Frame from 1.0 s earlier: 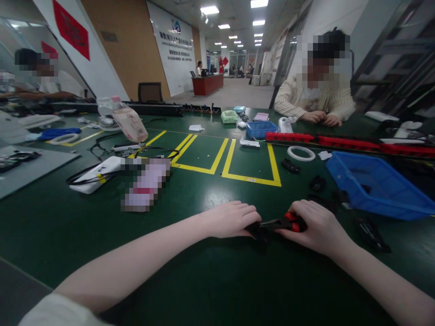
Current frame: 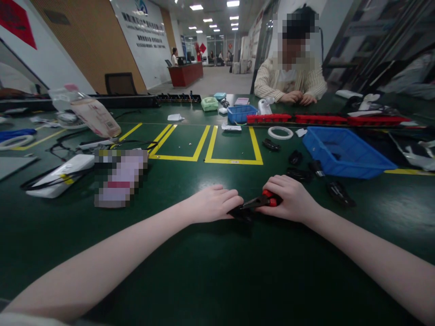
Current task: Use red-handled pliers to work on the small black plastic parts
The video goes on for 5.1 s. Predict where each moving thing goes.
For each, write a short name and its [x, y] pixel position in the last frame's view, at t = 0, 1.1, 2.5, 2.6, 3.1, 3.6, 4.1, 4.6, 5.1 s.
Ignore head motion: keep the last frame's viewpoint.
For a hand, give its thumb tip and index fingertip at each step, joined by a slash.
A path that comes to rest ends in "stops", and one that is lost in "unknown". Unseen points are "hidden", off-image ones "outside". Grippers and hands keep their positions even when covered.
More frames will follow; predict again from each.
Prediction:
red-and-black needle-nose pliers: [264, 200] [264, 199] [266, 196] [266, 195] [266, 199] [268, 205] [273, 204] [277, 210] [276, 209]
small black plastic part: [241, 214] [246, 213] [247, 209] [245, 206] [242, 205] [241, 210] [242, 210] [244, 218] [241, 212]
left hand: [238, 215]/[239, 204] [240, 212]/[244, 201] [236, 203]/[246, 196] [235, 201]/[244, 193] [236, 201]/[242, 192] [237, 204]/[242, 196] [237, 204]/[243, 197] [237, 215]/[248, 209] [237, 217]/[249, 201]
right hand: [255, 207]/[266, 199] [254, 206]/[267, 198] [255, 205]/[267, 197] [254, 203]/[269, 199] [252, 203]/[270, 202] [265, 217]/[269, 190] [274, 213]/[273, 196] [277, 220]/[273, 201] [274, 219]/[273, 205]

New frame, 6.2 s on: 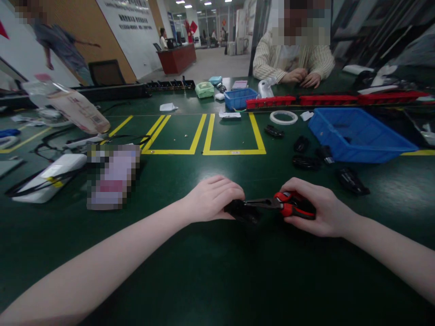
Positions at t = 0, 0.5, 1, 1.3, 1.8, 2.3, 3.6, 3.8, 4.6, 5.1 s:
red-and-black needle-nose pliers: [283, 204] [283, 204] [283, 204] [283, 203] [283, 204] [283, 205] [285, 196] stops
small black plastic part: [243, 211] [243, 212] [244, 216] [244, 214] [244, 213] [246, 216] [241, 204] [241, 203] stops
left hand: [245, 221]/[242, 201] [247, 220]/[244, 202] [247, 219]/[243, 204] [249, 219]/[242, 202] [247, 217]/[246, 200] [244, 216]/[245, 207] [242, 206]/[242, 198] [242, 205]/[241, 196] [238, 199]/[241, 193] [239, 199]/[242, 193]
right hand: [282, 215]/[280, 198] [283, 215]/[278, 198] [282, 213]/[279, 198] [282, 211]/[280, 194] [283, 212]/[279, 199] [282, 213]/[278, 197] [283, 205]/[278, 180] [284, 203]/[279, 183] [282, 204]/[279, 185] [282, 209]/[280, 189]

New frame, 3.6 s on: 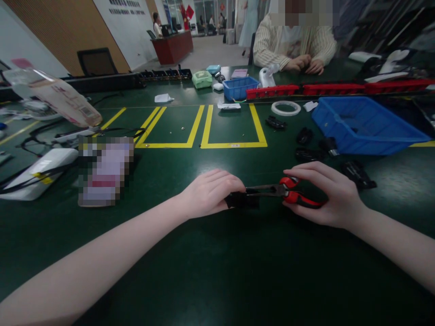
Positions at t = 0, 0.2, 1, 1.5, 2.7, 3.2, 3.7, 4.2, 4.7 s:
red-and-black needle-nose pliers: [288, 190] [288, 190] [284, 189] [286, 190] [285, 192] [286, 192] [286, 198] stops
small black plastic part: [242, 199] [241, 198] [241, 194] [243, 195] [245, 200] [243, 197] [240, 207] stops
left hand: [243, 201]/[243, 193] [242, 200]/[241, 191] [238, 194]/[241, 188] [239, 194]/[243, 188] [245, 201]/[244, 191] [242, 199]/[244, 190] [245, 222]/[244, 201] [246, 225]/[243, 204] [242, 220]/[248, 202]
right hand: [286, 199]/[281, 174] [287, 198]/[282, 176] [284, 199]/[282, 178] [285, 204]/[283, 182] [285, 200]/[282, 185] [284, 201]/[282, 183] [286, 207]/[282, 191] [284, 209]/[280, 190] [285, 207]/[275, 186]

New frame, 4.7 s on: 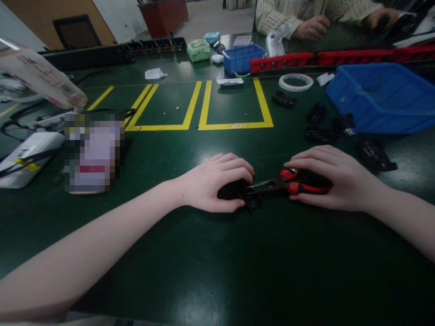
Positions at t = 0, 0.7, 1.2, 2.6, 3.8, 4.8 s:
left hand: [244, 206]/[251, 187] [239, 199]/[254, 186] [248, 215]/[259, 173] [247, 213]/[254, 182] stops

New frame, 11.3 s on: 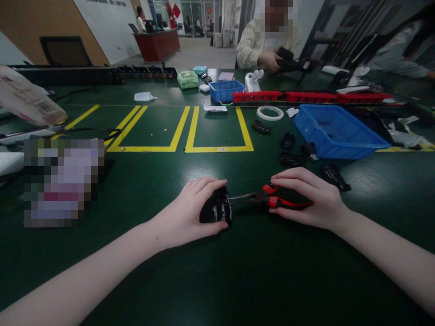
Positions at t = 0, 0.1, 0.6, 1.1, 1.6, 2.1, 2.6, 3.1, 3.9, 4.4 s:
red-and-black needle-nose pliers: [270, 197] [267, 197] [265, 199] [265, 199] [264, 201] [263, 203] [265, 203] [263, 202] [269, 184] [268, 184]
left hand: [224, 222]/[228, 183] [225, 223]/[228, 184] [227, 228]/[230, 190] [226, 229]/[229, 191] [227, 229]/[230, 190] [226, 229]/[233, 189] [225, 228]/[233, 188] [226, 228]/[233, 188] [216, 225]/[229, 179] [214, 218]/[223, 177]
right hand: [273, 206]/[270, 184] [272, 207]/[268, 185] [270, 208]/[263, 188] [270, 208]/[263, 190] [270, 209]/[264, 191] [268, 212]/[262, 194] [270, 209]/[264, 193] [268, 210]/[261, 192] [271, 193]/[268, 174] [280, 200]/[279, 167]

